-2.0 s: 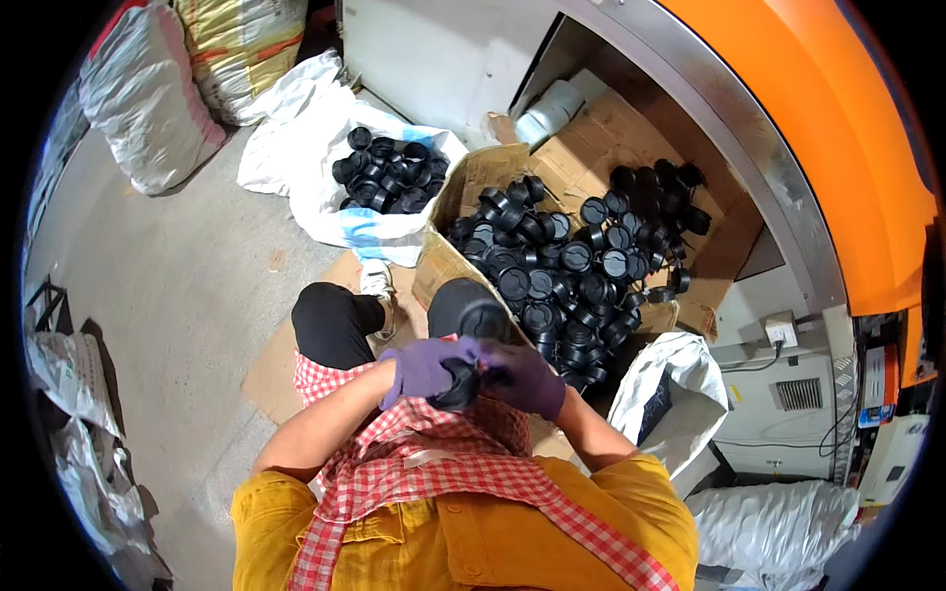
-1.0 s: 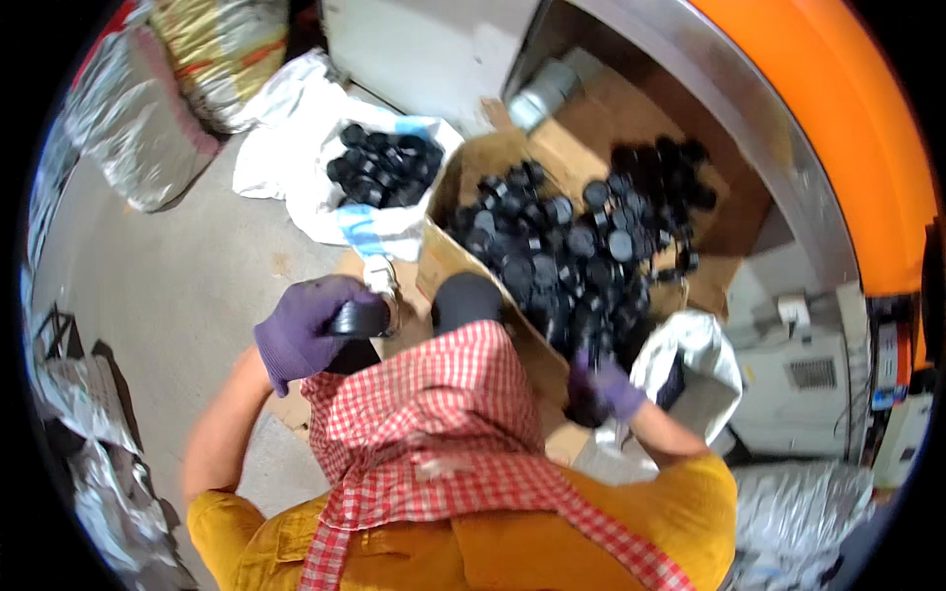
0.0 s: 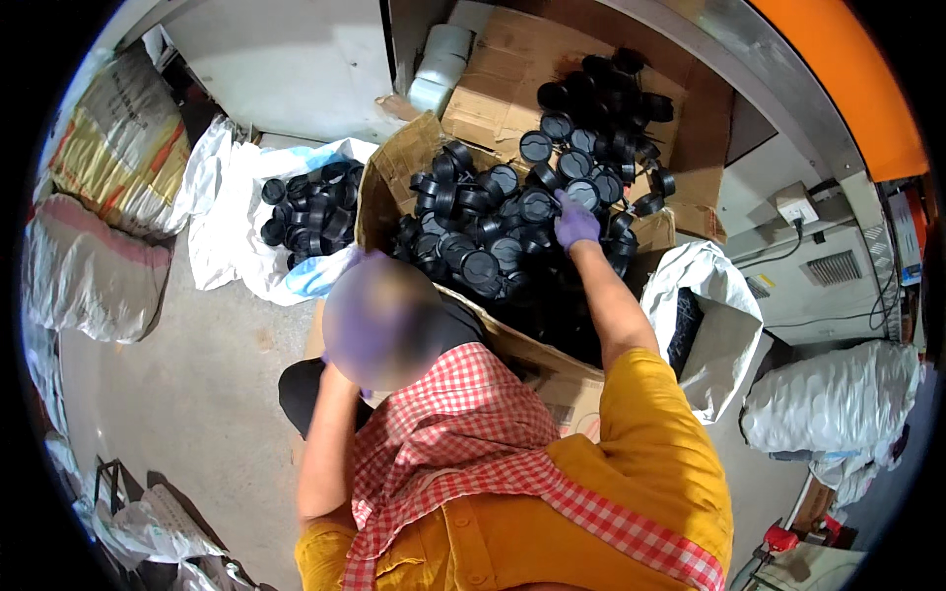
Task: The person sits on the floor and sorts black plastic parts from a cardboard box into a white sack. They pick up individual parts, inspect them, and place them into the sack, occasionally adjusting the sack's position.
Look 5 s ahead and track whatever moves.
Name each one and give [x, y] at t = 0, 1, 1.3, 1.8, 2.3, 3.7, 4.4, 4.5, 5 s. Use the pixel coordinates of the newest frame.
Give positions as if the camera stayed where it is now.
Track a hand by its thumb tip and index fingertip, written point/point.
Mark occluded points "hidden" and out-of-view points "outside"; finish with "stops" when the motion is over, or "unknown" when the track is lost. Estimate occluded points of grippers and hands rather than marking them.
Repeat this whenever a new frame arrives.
pair of black plastic caps: [582, 197] [533, 366] [541, 441] [458, 410] [358, 317] hidden hidden hidden hidden
black plastic cap: hidden hidden hidden hidden hidden [424, 397] [272, 459] [375, 443] [511, 414]
black plastic cap: hidden hidden hidden hidden hidden [452, 360] [557, 404] [502, 411] [531, 408]
bunch of thin black plastic sprues: hidden [552, 339] hidden hidden hidden [484, 382] [550, 361] [515, 354] [509, 328]
left hand: [398, 303]/[375, 260] [521, 366]/[531, 337] [503, 454]/[519, 428] [439, 428]/[446, 366] [368, 324]/[353, 280] [418, 396]/[425, 355] [294, 453]/[279, 395] [372, 440]/[372, 387] [502, 415]/[504, 401]
right hand: [560, 217]/[559, 193] [545, 353]/[530, 343] [551, 441]/[535, 439] [473, 344]/[462, 341] [506, 266]/[509, 260] [470, 396]/[452, 366] [532, 403]/[522, 402] [485, 402]/[474, 398] [484, 336]/[484, 334]

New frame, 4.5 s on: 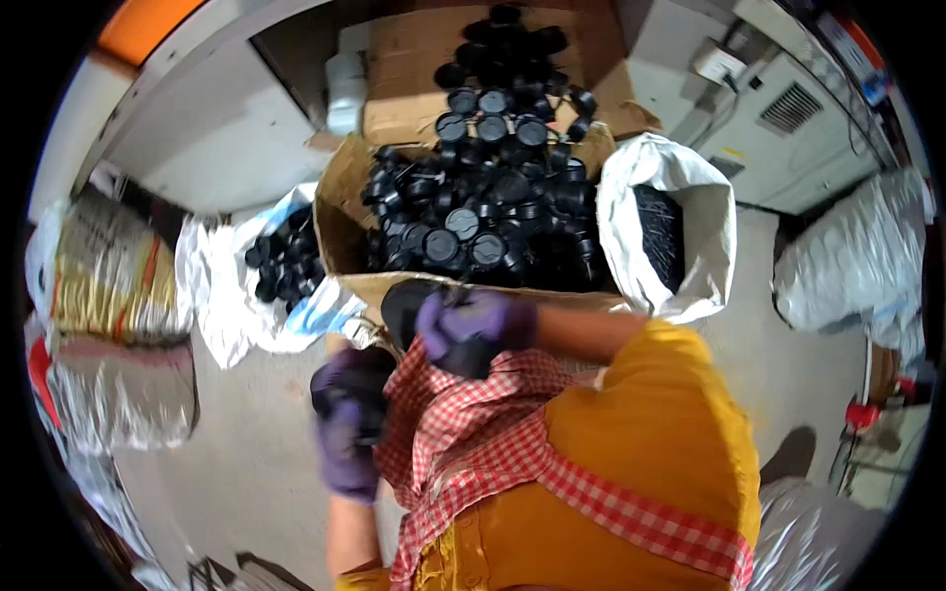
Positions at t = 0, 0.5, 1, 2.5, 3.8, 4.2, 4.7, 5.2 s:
black plastic cap: [359, 418] [479, 356] [254, 326] hidden hidden hidden hidden hidden
black plastic cap: [466, 355] [498, 344] [271, 304] hidden hidden hidden hidden hidden
pair of black plastic caps: hidden hidden hidden [490, 401] [286, 273] hidden hidden hidden
black plastic cap: hidden hidden hidden hidden [467, 228] [431, 253] [425, 395] [344, 426]
bunch of thin black plastic sprues: [457, 297] [466, 283] [677, 190] hidden hidden hidden hidden hidden
bunch of thin black plastic sprues: hidden hidden hidden hidden hidden hidden [472, 372] [466, 316]
left hand: [351, 412]/[345, 370] [471, 360]/[466, 345] [273, 321]/[240, 310] [454, 404]/[463, 384] [320, 314]/[272, 284] [400, 310]/[386, 295] [414, 398]/[426, 365] [381, 430]/[379, 404]
right hand: [445, 350]/[435, 351] [444, 299]/[445, 297] [649, 184]/[661, 181] [502, 404]/[484, 399] [468, 221]/[475, 204] [445, 273]/[443, 246] [450, 371]/[433, 355] [515, 339]/[511, 345]

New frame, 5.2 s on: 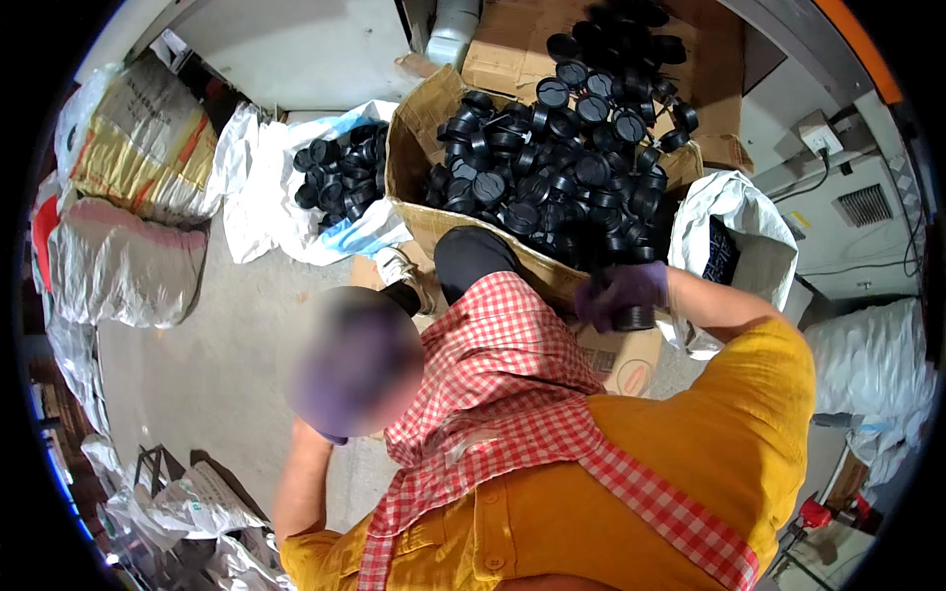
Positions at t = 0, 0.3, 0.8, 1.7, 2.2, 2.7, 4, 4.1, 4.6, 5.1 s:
black plastic cap: [370, 355] [476, 301] [347, 193] hidden hidden hidden hidden hidden hidden hidden
black plastic cap: [631, 313] [507, 299] [364, 220] [403, 249] [403, 249] [403, 249] [415, 257] [410, 268] hidden hidden
black plastic cap: hidden hidden [484, 186] [454, 274] [304, 371] [472, 302] hidden hidden hidden hidden
black plastic cap: hidden hidden hidden [500, 257] [595, 331] [512, 320] hidden hidden hidden hidden
pair of black plastic caps: hidden hidden hidden hidden hidden hidden hidden hidden [498, 165] [507, 258]
bunch of thin black plastic sprues: [537, 281] [547, 241] hidden hidden hidden hidden hidden hidden hidden hidden
left hand: [408, 370]/[416, 342] [488, 319]/[481, 261] [360, 216]/[311, 170] [453, 265]/[458, 245] [354, 384]/[357, 353] [483, 321]/[468, 277] [424, 260]/[428, 260] [409, 261]/[415, 262] [349, 196]/[342, 192] [514, 260]/[509, 213]
right hand: [574, 319]/[565, 324] [488, 255]/[490, 259] [482, 194]/[480, 186] [485, 265]/[482, 253] [561, 331]/[544, 333] [491, 232]/[473, 220] [487, 226]/[476, 218] [495, 189]/[488, 181] [498, 187]/[491, 181] [522, 237]/[511, 217]

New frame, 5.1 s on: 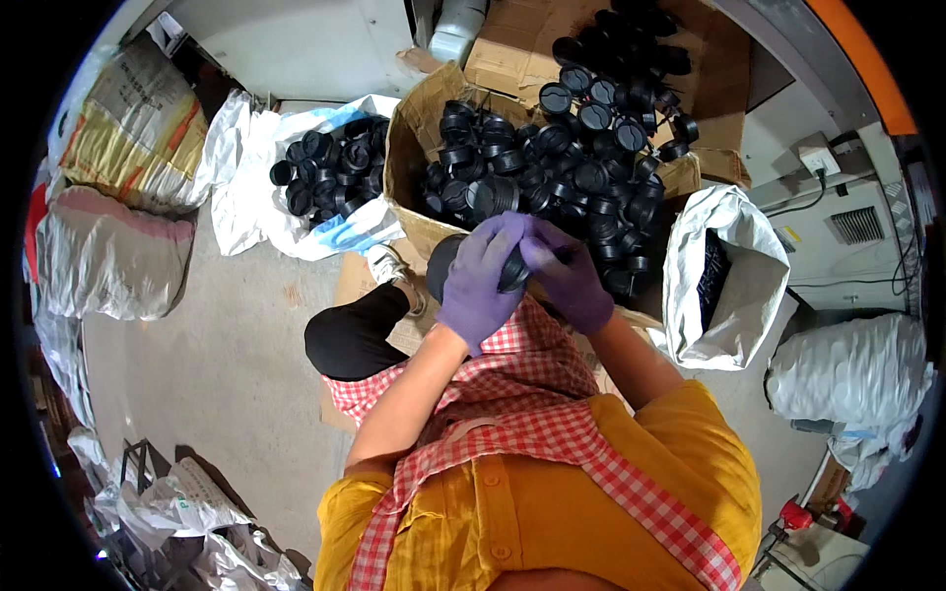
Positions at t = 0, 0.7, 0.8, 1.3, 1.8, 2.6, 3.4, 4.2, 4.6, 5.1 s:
pair of black plastic caps: [511, 266] [520, 394] [442, 397] [501, 281] [355, 164] hidden hidden hidden hidden hidden
pair of black plastic caps: hidden hidden hidden hidden [548, 139] [488, 314] [492, 323] hidden hidden hidden
pair of black plastic caps: hidden hidden hidden hidden hidden hidden hidden [523, 186] [523, 220] [535, 239]
bunch of thin black plastic sprues: hidden hidden hidden [533, 224] [533, 262] [531, 322] [536, 251] hidden hidden [526, 312]
left hand: [518, 268]/[516, 221] [481, 398]/[498, 382] [449, 412]/[462, 392] [493, 292]/[491, 251] [403, 219]/[370, 173] [481, 311]/[484, 279] [480, 351]/[464, 306] [425, 237]/[413, 198] [444, 267]/[450, 233] [529, 289]/[532, 262]
right hand: [528, 246]/[516, 224] [556, 387]/[549, 374] [584, 381]/[577, 382] [511, 217]/[502, 214] [536, 150]/[535, 134] [531, 316]/[519, 297] [494, 275]/[489, 284] [523, 189]/[525, 178] [534, 239]/[539, 227] [516, 306]/[518, 299]

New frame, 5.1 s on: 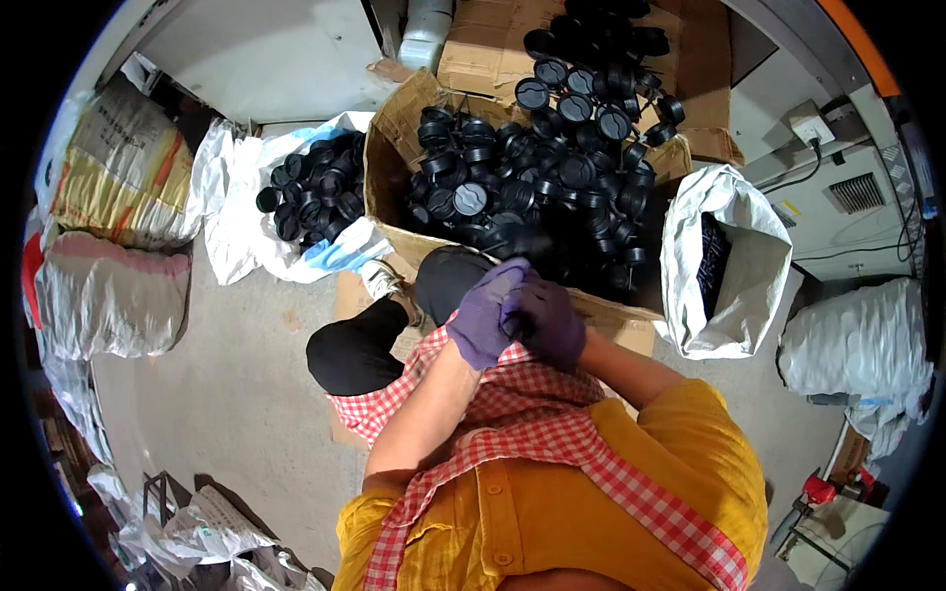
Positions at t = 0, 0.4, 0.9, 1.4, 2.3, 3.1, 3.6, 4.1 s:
pair of black plastic caps: hidden hidden [437, 165] [420, 237] [485, 406] [542, 361] [284, 185] hidden
bunch of thin black plastic sprues: [517, 322] [436, 307] hidden hidden [515, 376] [583, 236] [710, 249] hidden
left hand: [519, 298]/[520, 270] [421, 289]/[427, 274] [390, 249]/[392, 244] [403, 233]/[424, 207] [452, 400]/[465, 384] [541, 342]/[554, 312] [296, 205]/[254, 177] [413, 249]/[391, 216]
right hand: [507, 317]/[508, 309] [540, 233]/[537, 224] [453, 172]/[435, 158] [461, 273]/[435, 258] [518, 406]/[514, 392] [569, 237]/[572, 221] [705, 248]/[719, 238] [579, 194]/[581, 180]

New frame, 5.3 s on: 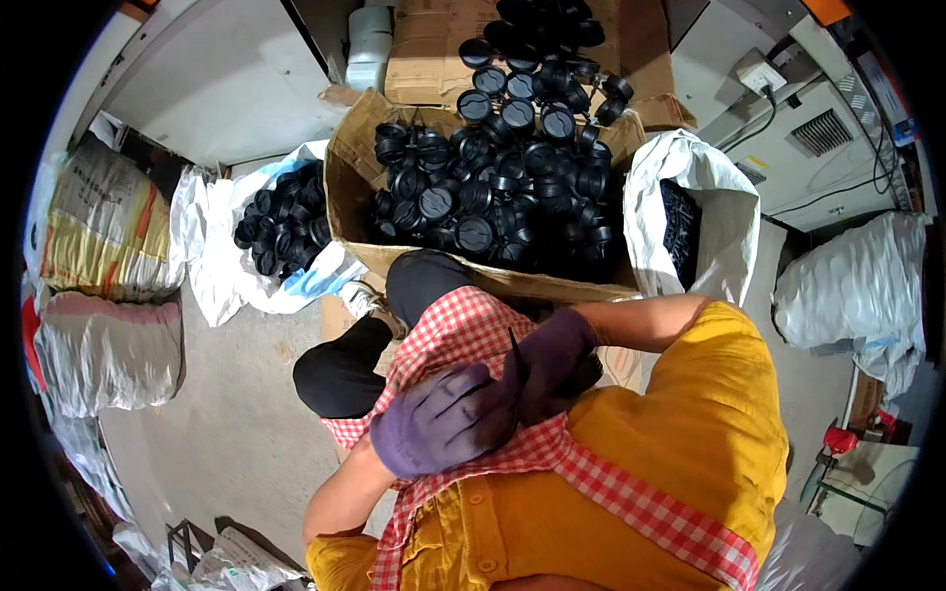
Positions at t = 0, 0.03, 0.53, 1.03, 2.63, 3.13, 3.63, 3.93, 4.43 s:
pair of black plastic caps: [514, 396] [514, 397] [458, 311] [342, 274] hidden hidden hidden hidden hidden
black plastic cap: hidden hidden hidden hidden [368, 374] [426, 295] hidden hidden hidden
black plastic cap: hidden hidden hidden hidden [600, 309] [444, 285] hidden hidden hidden
pair of black plastic caps: hidden hidden hidden hidden hidden hidden [480, 207] [442, 224] [446, 314]
left hand: [484, 424]/[499, 419] [482, 428]/[496, 422] [459, 338]/[455, 304] [348, 284]/[334, 240] [388, 386]/[381, 348] [425, 303]/[413, 259] [376, 267]/[349, 239] [423, 243]/[403, 223] [438, 316]/[443, 288]
right hand: [527, 422]/[532, 426] [533, 418]/[538, 422] [457, 260]/[458, 282] [527, 188]/[525, 178] [556, 309]/[553, 314] [452, 222]/[444, 215] [478, 204]/[475, 199] [467, 247]/[461, 247] [490, 307]/[468, 285]

